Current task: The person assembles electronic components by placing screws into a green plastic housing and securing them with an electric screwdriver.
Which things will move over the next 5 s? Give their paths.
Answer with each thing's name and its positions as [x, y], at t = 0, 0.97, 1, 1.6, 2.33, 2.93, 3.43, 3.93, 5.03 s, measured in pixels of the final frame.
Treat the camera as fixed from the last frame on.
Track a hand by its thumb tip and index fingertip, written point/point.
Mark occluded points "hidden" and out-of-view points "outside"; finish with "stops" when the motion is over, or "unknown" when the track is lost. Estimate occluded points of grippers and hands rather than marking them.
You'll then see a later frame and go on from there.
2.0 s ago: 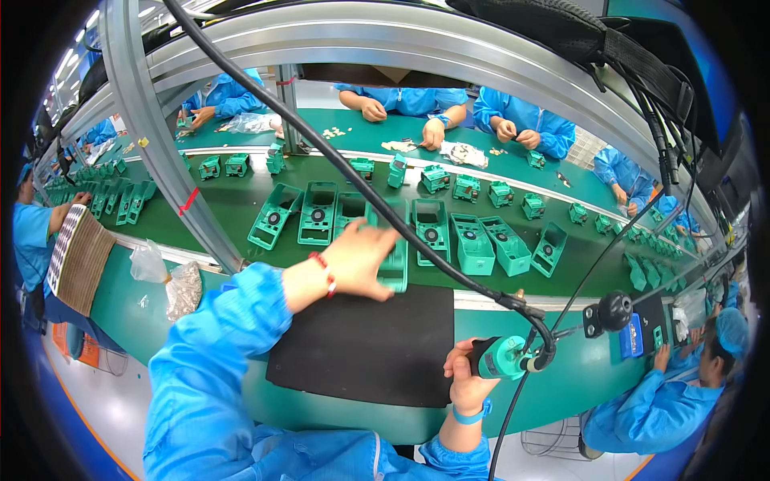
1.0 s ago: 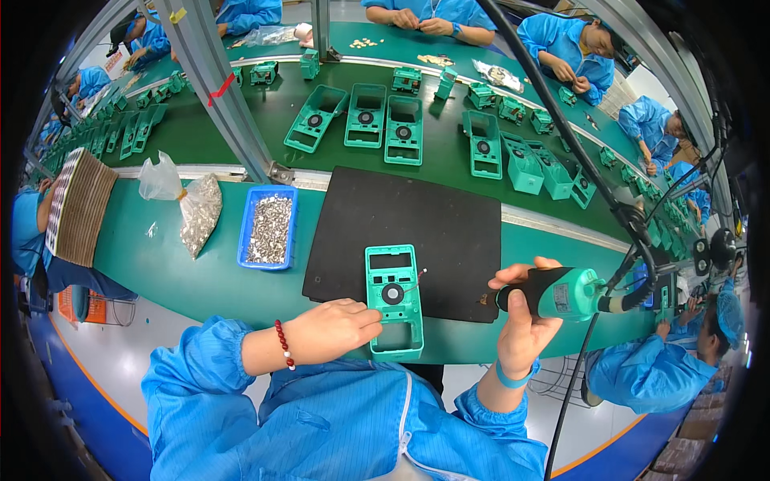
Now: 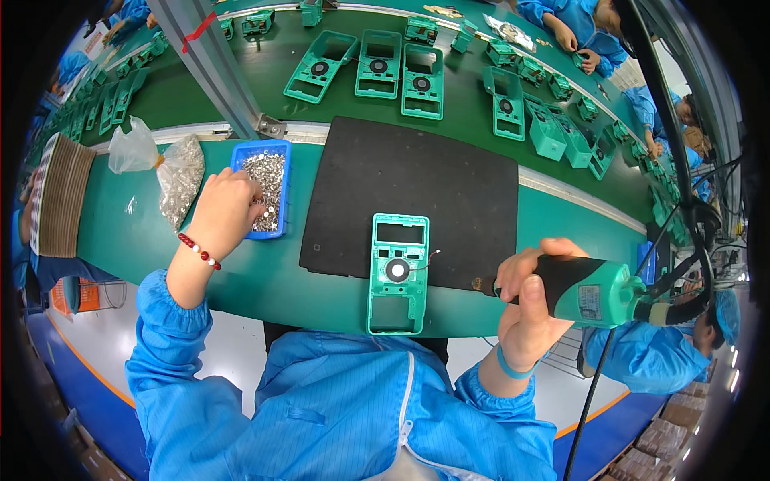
green and black electric screwdriver: [577, 291] [541, 298] [541, 297] [517, 347] [508, 358] [465, 370] [449, 320] [436, 282] [409, 259]
green plastic housing with speaker: [397, 273] [397, 273] [397, 273] [397, 273] [397, 273] [397, 273] [397, 273] [397, 273] [378, 277]
left hand: [254, 205]/[252, 199] [288, 242]/[285, 240] [309, 260]/[306, 257] [379, 303]/[375, 296] [379, 318]/[381, 306] [376, 326]/[379, 306] [360, 311]/[356, 291] [225, 209]/[224, 204] [346, 331]/[358, 319]
right hand: [519, 279]/[552, 241] [477, 292]/[507, 251] [476, 295]/[505, 253] [444, 350]/[466, 294] [438, 369]/[457, 314] [389, 384]/[419, 317] unknown

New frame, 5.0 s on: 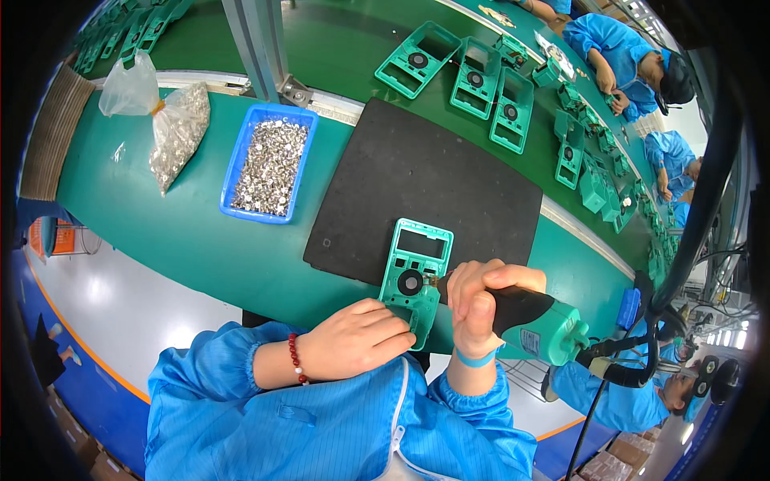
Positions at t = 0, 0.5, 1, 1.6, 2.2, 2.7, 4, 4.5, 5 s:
green and black electric screwdriver: [529, 320] [523, 306] [557, 365] [529, 405] [522, 398] [506, 365] [575, 369] [590, 366] [581, 371]
left hand: [393, 351]/[409, 341] [396, 344]/[409, 334] [410, 326]/[409, 314] [411, 329]/[415, 319] [415, 333]/[420, 315] [392, 357]/[384, 344] [270, 188]/[270, 173] [268, 183]/[264, 177] [330, 255]/[325, 251]
right hand: [467, 303]/[491, 275] [456, 281]/[482, 265] [507, 366]/[528, 320] [475, 412]/[499, 356] [468, 401]/[492, 352] [450, 351]/[478, 316] [541, 360]/[559, 313] [558, 354]/[569, 308] [537, 359]/[556, 315]

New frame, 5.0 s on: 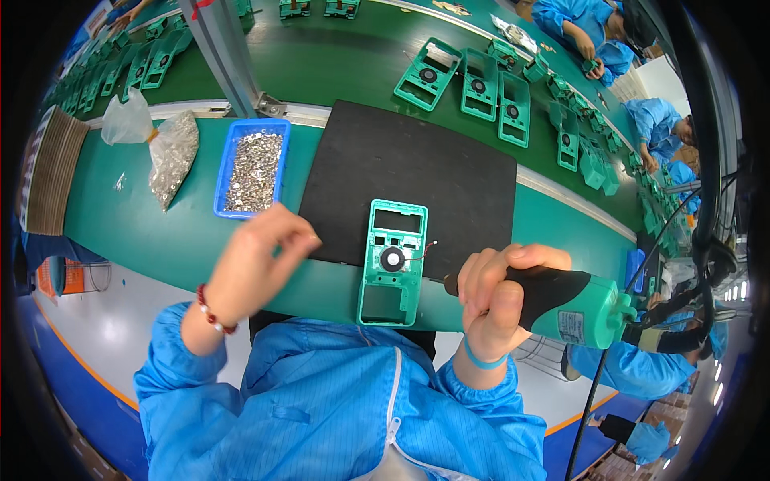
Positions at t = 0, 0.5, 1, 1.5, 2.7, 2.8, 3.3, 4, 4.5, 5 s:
green and black electric screwdriver: [561, 304] [546, 348] [526, 373] [511, 371] [423, 275] [425, 274] [424, 261] [559, 186] [555, 208] [582, 199]
green plastic housing with speaker: [392, 262] [392, 262] [392, 262] [392, 262] [387, 267] [385, 267] [376, 267] [434, 258] [488, 29] [531, 43]
left hand: [308, 240]/[303, 237] [373, 303]/[378, 291] [380, 314]/[376, 305] [380, 318]/[378, 305] [359, 337]/[362, 330] [358, 336]/[362, 329] [358, 336]/[359, 329] [399, 333]/[403, 318] [450, 64]/[446, 53] [546, 112]/[556, 96]
right hand: [502, 293]/[520, 250] [480, 355]/[493, 288] [451, 400]/[472, 322] [441, 383]/[460, 316] [357, 268]/[388, 235] [353, 266]/[385, 238] [356, 258]/[379, 234] [507, 200]/[553, 131] [526, 236]/[572, 156] [561, 218]/[594, 149]

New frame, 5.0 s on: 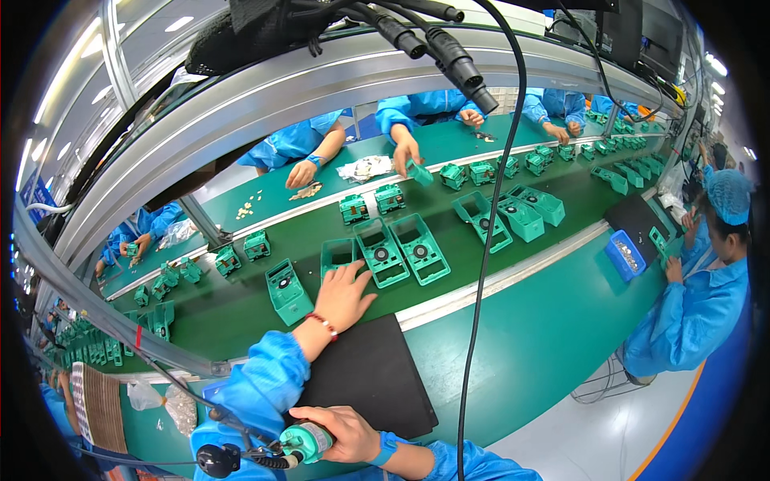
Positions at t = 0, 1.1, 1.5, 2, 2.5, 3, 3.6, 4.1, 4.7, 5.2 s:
green and black electric screwdriver: [309, 440] [289, 453] [297, 447] [289, 457] [281, 467] [284, 456] [281, 464] outside outside outside
green plastic housing with speaker: [420, 249] [420, 249] [415, 248] [331, 279] [220, 322] [238, 329] stops
green plastic housing with speaker: [339, 261] [339, 261] [339, 261] [339, 261] [339, 261] [337, 268] [334, 245] [285, 437] [335, 455] [319, 461]
green plastic housing with speaker: [381, 253] [370, 272] [354, 289] stops
left hand: [369, 297]/[367, 275] [373, 313]/[365, 302] [416, 301]/[416, 279] [313, 329]/[307, 316] [222, 354]/[215, 343] [359, 269]/[342, 256] [308, 255]/[305, 262] outside outside outside
right hand: [302, 455]/[295, 407] [286, 468]/[275, 425] [285, 462]/[279, 416] [284, 471]/[277, 429] outside/[267, 438] [276, 468]/[267, 426] [279, 473]/[266, 434] outside/[296, 473] outside outside

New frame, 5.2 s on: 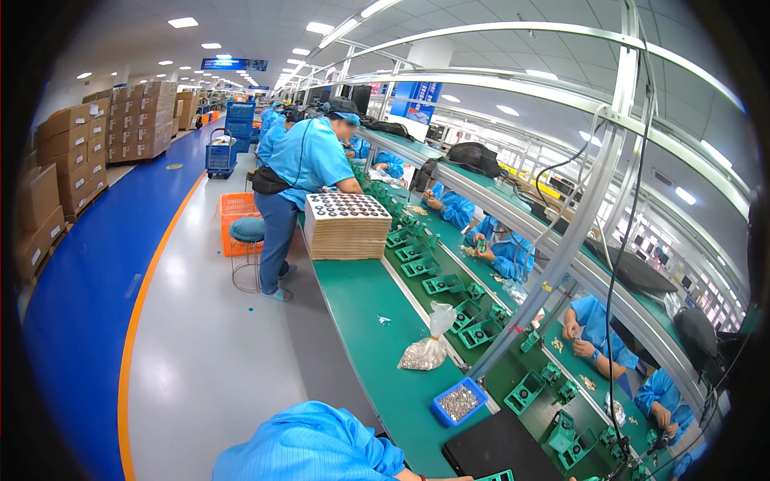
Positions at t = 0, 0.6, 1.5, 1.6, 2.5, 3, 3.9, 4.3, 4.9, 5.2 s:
green and black electric screwdriver: [585, 480] [576, 471] [612, 455] [611, 455] [598, 449] [588, 441] [572, 439] stops
green plastic housing with speaker: [496, 476] [492, 476] [509, 477] [509, 477] [509, 477] [499, 473] [507, 457] stops
left hand: outside outside/[495, 480] [501, 406]/[496, 400] [500, 407]/[494, 401] [514, 429]/[518, 427] [511, 466]/[516, 462] [505, 470]/[508, 461] [506, 469]/[510, 462] [495, 411]/[501, 404] [468, 395]/[470, 391]
right hand: outside/[571, 480] [562, 472]/[579, 459] [603, 456]/[619, 445] [602, 455]/[618, 445] [580, 444]/[591, 437] [572, 436]/[583, 433] [565, 438]/[559, 437] [562, 444]/[557, 438] [569, 437]/[565, 434] [561, 436]/[558, 437]

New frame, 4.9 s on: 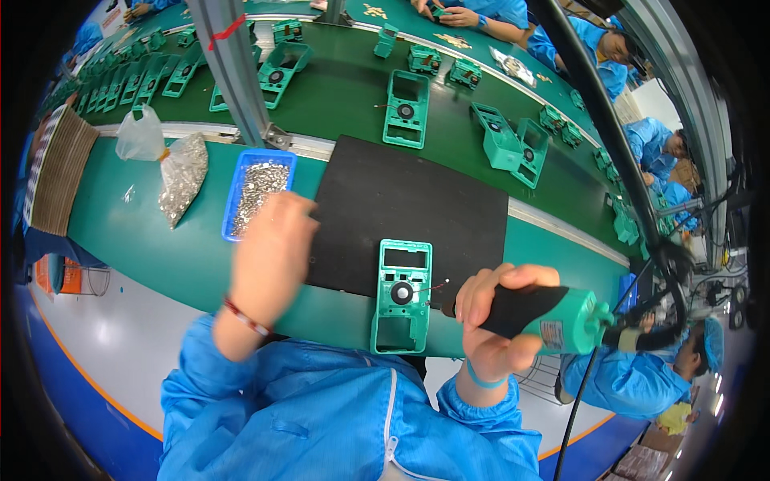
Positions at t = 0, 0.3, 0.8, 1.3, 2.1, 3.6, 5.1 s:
green and black electric screwdriver: [541, 316] [534, 304] [515, 290] [503, 284] [488, 283] [519, 349] [479, 326]
left hand: [307, 226]/[307, 206] [255, 212]/[252, 203] [266, 206]/[255, 204] [350, 286]/[343, 277] [402, 331]/[395, 318] [406, 328]/[401, 315] [394, 327]/[395, 302]
right hand: [537, 356]/[510, 273] [505, 313]/[491, 265] [486, 294]/[477, 254] [468, 281]/[468, 252] [441, 279]/[453, 252] [499, 358]/[484, 319] [446, 321]/[447, 297]

